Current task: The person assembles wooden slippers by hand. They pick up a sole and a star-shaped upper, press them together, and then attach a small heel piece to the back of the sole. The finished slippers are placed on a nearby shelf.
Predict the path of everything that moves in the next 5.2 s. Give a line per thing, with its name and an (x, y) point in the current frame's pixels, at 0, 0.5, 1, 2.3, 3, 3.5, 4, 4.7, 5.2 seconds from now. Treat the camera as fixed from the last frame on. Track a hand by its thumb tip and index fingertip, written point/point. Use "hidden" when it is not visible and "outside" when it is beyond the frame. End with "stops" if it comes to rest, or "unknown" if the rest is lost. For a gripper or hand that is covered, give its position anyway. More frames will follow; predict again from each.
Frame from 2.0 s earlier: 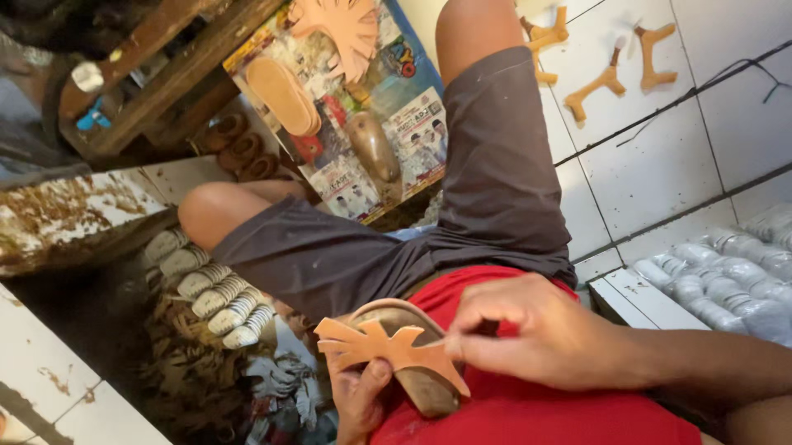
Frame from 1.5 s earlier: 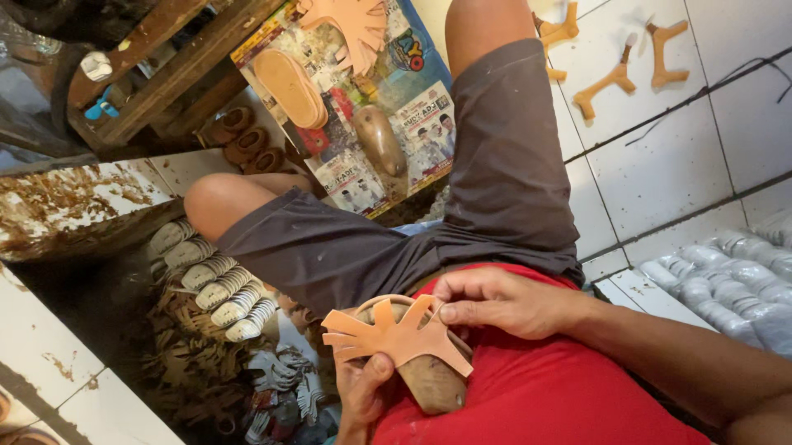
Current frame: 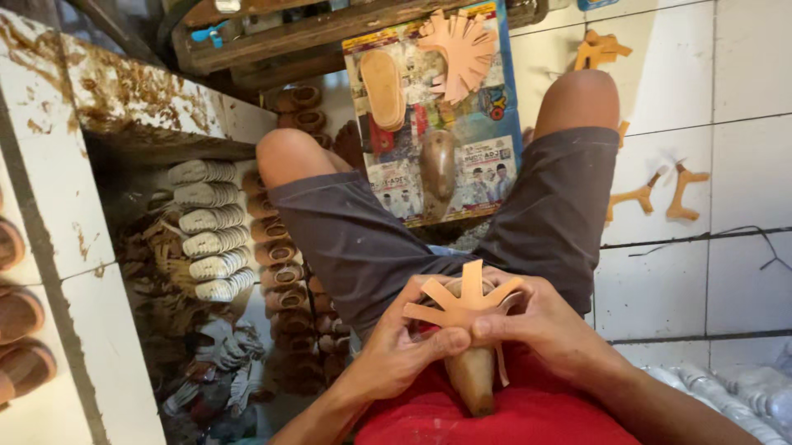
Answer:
wooden shoe last with tan sole: (470, 356) (498, 366) (492, 367) (541, 434) (465, 391) (468, 407) (481, 418) (485, 420) (488, 437)
star-shaped peach upper: (465, 309) (515, 327) (507, 317) outside (463, 358) (471, 375) (487, 385) (490, 389) (499, 427)
left hand: (462, 338)/(461, 291) (487, 336)/(476, 318) (456, 315)/(466, 314) (493, 422)/(524, 374) (461, 364)/(446, 311) (470, 378)/(463, 333) (486, 390)/(471, 340) (490, 404)/(474, 359) outside/(484, 401)
right hand: (476, 331)/(456, 285) (539, 334)/(510, 291) (525, 323)/(501, 285) outside/(552, 421) (468, 379)/(461, 284) (480, 332)/(487, 322) (481, 327)/(498, 336) (505, 355)/(497, 339) (533, 438)/(510, 399)

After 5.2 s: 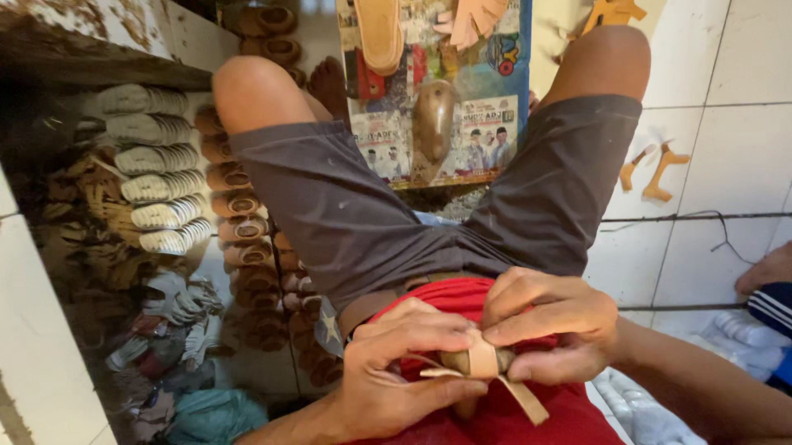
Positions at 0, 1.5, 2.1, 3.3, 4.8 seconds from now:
wooden shoe last with tan sole: (468, 375) (464, 394) (460, 372) (478, 375) (481, 370)
star-shaped peach upper: (480, 365) (453, 391) (461, 346) (481, 342) (483, 343)
left hand: (479, 387)/(468, 338) (448, 409)/(450, 357) (449, 347)/(450, 306) (488, 355)/(458, 281) (462, 320)/(465, 319)
right hand: (514, 375)/(493, 336) (494, 370)/(377, 304) (489, 304)/(483, 301) (511, 341)/(515, 250) (506, 352)/(508, 248)

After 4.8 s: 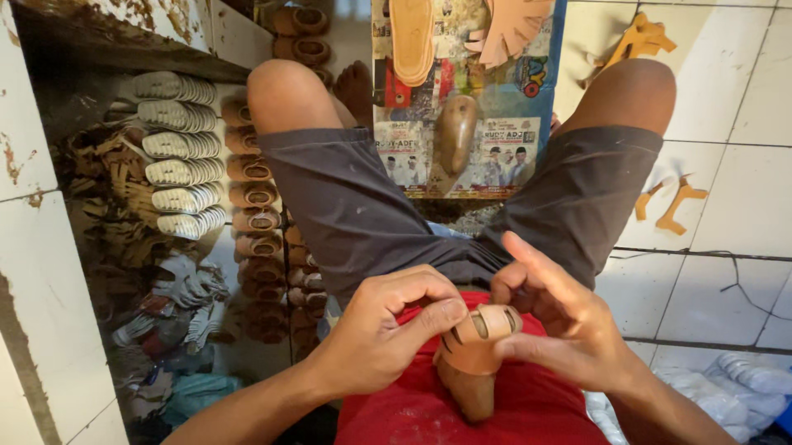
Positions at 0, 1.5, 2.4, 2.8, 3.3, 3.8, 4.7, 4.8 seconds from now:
wooden shoe last with tan sole: (471, 368) (595, 149) (457, 162) (485, 144) (464, 174) (452, 175) (500, 154) (500, 154)
star-shaped peach upper: (476, 340) (632, 71) (466, 139) (500, 126) (476, 152) (463, 154) (514, 133) (514, 133)
orange Y-shaped heel strap: (645, 200) (645, 200) (645, 200) (645, 200) (672, 217) (656, 250) (459, 187) (468, 199)
left hand: (456, 311)/(459, 312) (494, 244)/(507, 220) (482, 176)/(460, 132) (513, 154)/(493, 112) (493, 185)/(480, 139) (465, 172)/(451, 147) (393, 194)/(443, 194) (394, 201)/(450, 191)
right hand: (501, 353)/(513, 240) (653, 170)/(562, 139) (475, 242)/(487, 197) (648, 201)/(652, 191) (687, 171)/(720, 184) (705, 192)/(707, 193) (532, 285)/(510, 268) (514, 282)/(497, 260)

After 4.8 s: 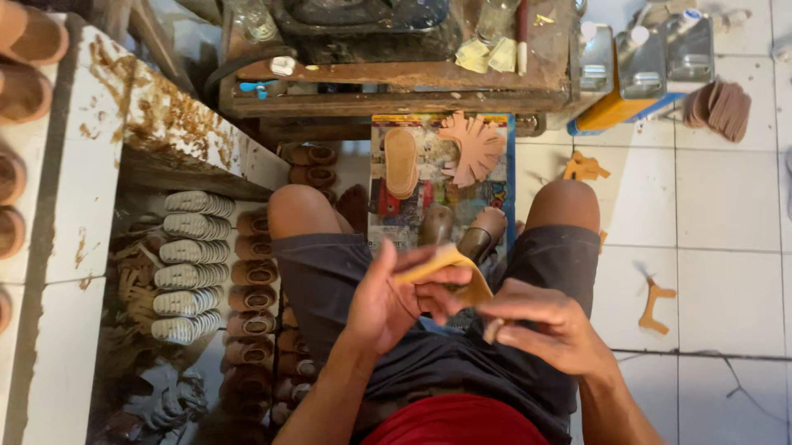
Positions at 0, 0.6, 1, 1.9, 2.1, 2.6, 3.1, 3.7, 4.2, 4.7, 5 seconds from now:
wooden shoe last with tan sole: (479, 237) (479, 237) (479, 237) (483, 232) (481, 229) (460, 243) (475, 260) (474, 275) (468, 293) stops
star-shaped peach upper: (489, 222) (489, 222) (489, 222) (486, 219) (471, 201) (436, 221) (450, 242) (448, 258) (442, 276) (439, 279) (436, 274)
orange Y-shaped heel strap: (455, 265) (483, 278) (486, 284) (597, 276) (566, 251) (544, 262) (497, 279) (503, 303) (489, 317) (485, 314) (487, 309)
left hand: (395, 255)/(439, 247) (478, 297)/(480, 260) (481, 298)/(478, 261) (497, 238)/(476, 210) (473, 211)/(466, 189) (439, 226)/(451, 224) (475, 274)/(460, 233) (477, 298)/(452, 247) (470, 318)/(450, 268) (463, 313)/(442, 273) (460, 303)/(437, 264)
right hand: (501, 335)/(484, 312) (505, 304)/(520, 272) (504, 317)/(513, 285) (606, 306)/(586, 305) (592, 284)/(565, 276) (579, 274)/(554, 279) (494, 304)/(514, 267) (491, 315)/(514, 279) (490, 329)/(505, 298) (484, 331)/(497, 295) (485, 324)/(499, 289)

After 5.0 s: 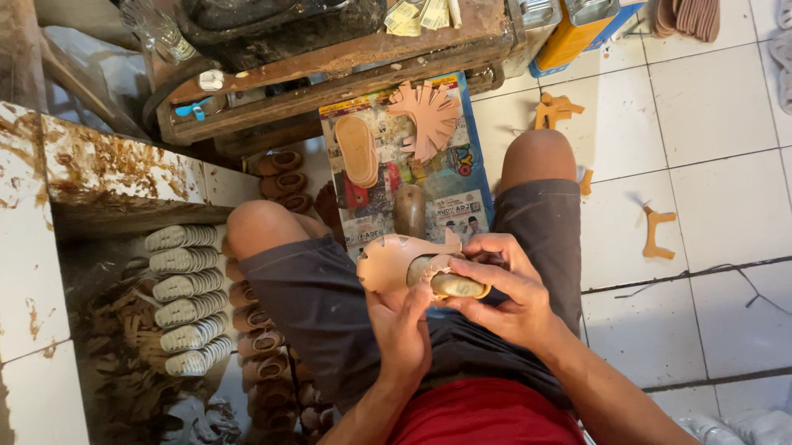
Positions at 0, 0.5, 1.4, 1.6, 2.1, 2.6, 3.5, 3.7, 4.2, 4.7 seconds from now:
wooden shoe last with tan sole: (424, 272) (454, 204) (339, 259) (329, 260) (339, 260) (333, 264) (359, 273) (363, 279) (361, 264) (372, 226)
star-shaped peach upper: (391, 262) (437, 184) (340, 278) (332, 276) (332, 275) (333, 277) (365, 288) (373, 291) (385, 251) (356, 206)
orange Y-shaped heel strap: (458, 284) (477, 214) (333, 237) (320, 238) (327, 242) (320, 239) (338, 273) (338, 277) (327, 280) (381, 252)
left hand: (425, 286)/(397, 250) (456, 234)/(441, 220) (339, 260)/(333, 251) (331, 260)/(324, 251) (328, 259)/(322, 254) (333, 262)/(319, 259) (345, 315)/(331, 301) (348, 314)/(333, 301) (344, 309)/(327, 294) (325, 276)/(366, 268)
right hand: (455, 302)/(459, 262) (499, 215)/(484, 201) (350, 261)/(335, 235) (336, 257)/(335, 247) (332, 232)/(326, 226) (331, 251)/(333, 243) (351, 302)/(339, 256) (347, 268)/(332, 252) (386, 256)/(345, 221) (344, 194)/(338, 209)

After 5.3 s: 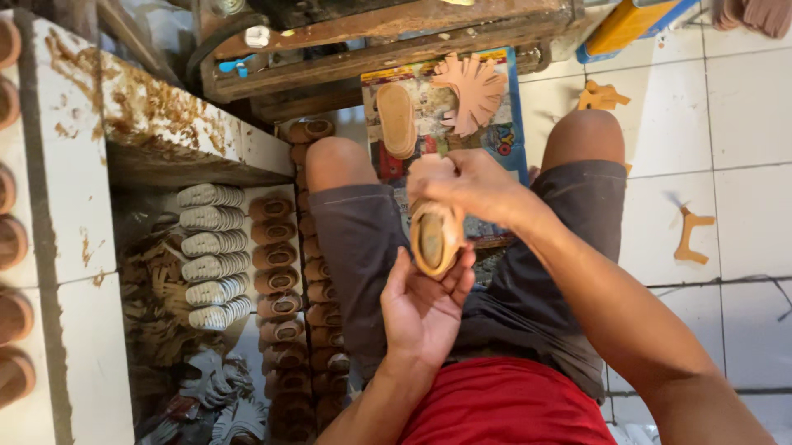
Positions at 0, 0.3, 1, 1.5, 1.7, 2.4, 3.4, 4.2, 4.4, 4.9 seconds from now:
wooden shoe last with tan sole: (433, 222) (422, 239) (384, 231) (374, 246) (391, 239) (421, 177) (441, 166) (409, 208) (428, 209) (466, 258)
star-shaped peach upper: (429, 176) (421, 195) (399, 243) (405, 247) (407, 249) (438, 126) (426, 146) (395, 183) (405, 192) (462, 216)
orange Y-shaped heel strap: (436, 253) (424, 270) (366, 242) (365, 248) (371, 245) (395, 209) (462, 197) (415, 227) (448, 228) (471, 292)
left hand: (399, 250)/(447, 235) (386, 256)/(425, 242) (375, 263)/(361, 251) (375, 271)/(363, 257) (374, 271)/(363, 258) (421, 225)/(364, 214) (402, 189)/(360, 133) (363, 180)/(416, 170) (382, 198)/(382, 167) (454, 260)/(442, 218)
right hand: (413, 185)/(429, 179) (412, 222)/(423, 187) (371, 216)/(362, 206) (398, 254)/(368, 238) (380, 218)/(362, 179) (447, 202)/(429, 156) (465, 215)/(483, 143) (457, 231)/(462, 183) (438, 263)/(459, 192) (483, 251)/(467, 221)

